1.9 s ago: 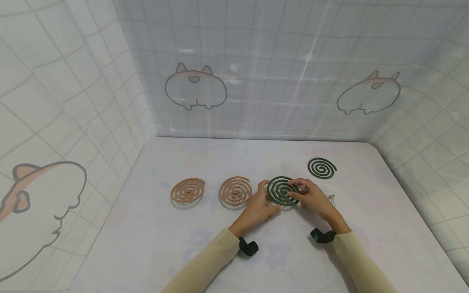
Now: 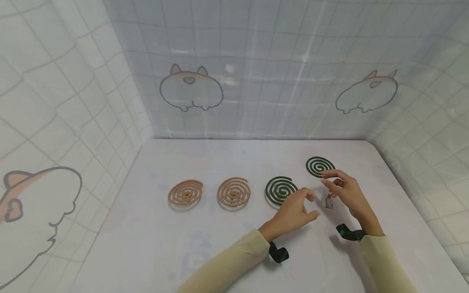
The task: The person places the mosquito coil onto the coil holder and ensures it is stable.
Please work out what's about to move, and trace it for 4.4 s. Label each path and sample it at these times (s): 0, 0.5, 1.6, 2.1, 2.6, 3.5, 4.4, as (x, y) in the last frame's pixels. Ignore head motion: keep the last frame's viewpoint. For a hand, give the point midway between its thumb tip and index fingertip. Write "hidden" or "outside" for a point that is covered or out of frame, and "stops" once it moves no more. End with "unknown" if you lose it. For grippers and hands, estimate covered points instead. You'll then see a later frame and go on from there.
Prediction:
left hand: (312, 207) (320, 202) (320, 199) (320, 196) (321, 196) (324, 198) (325, 199)
right hand: (318, 178) (326, 176) (329, 173) (329, 174) (329, 174) (326, 172) (326, 166)

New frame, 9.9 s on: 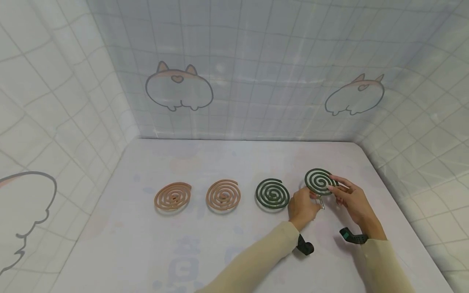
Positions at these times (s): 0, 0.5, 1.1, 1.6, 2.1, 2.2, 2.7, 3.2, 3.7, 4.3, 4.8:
green mosquito coil: (320, 181) (321, 185) (322, 187) (322, 189) (322, 190) (323, 191) (322, 194) stops
right hand: (325, 183) (325, 189) (324, 193) (322, 194) (322, 196) (322, 196) (323, 200) (321, 197) stops

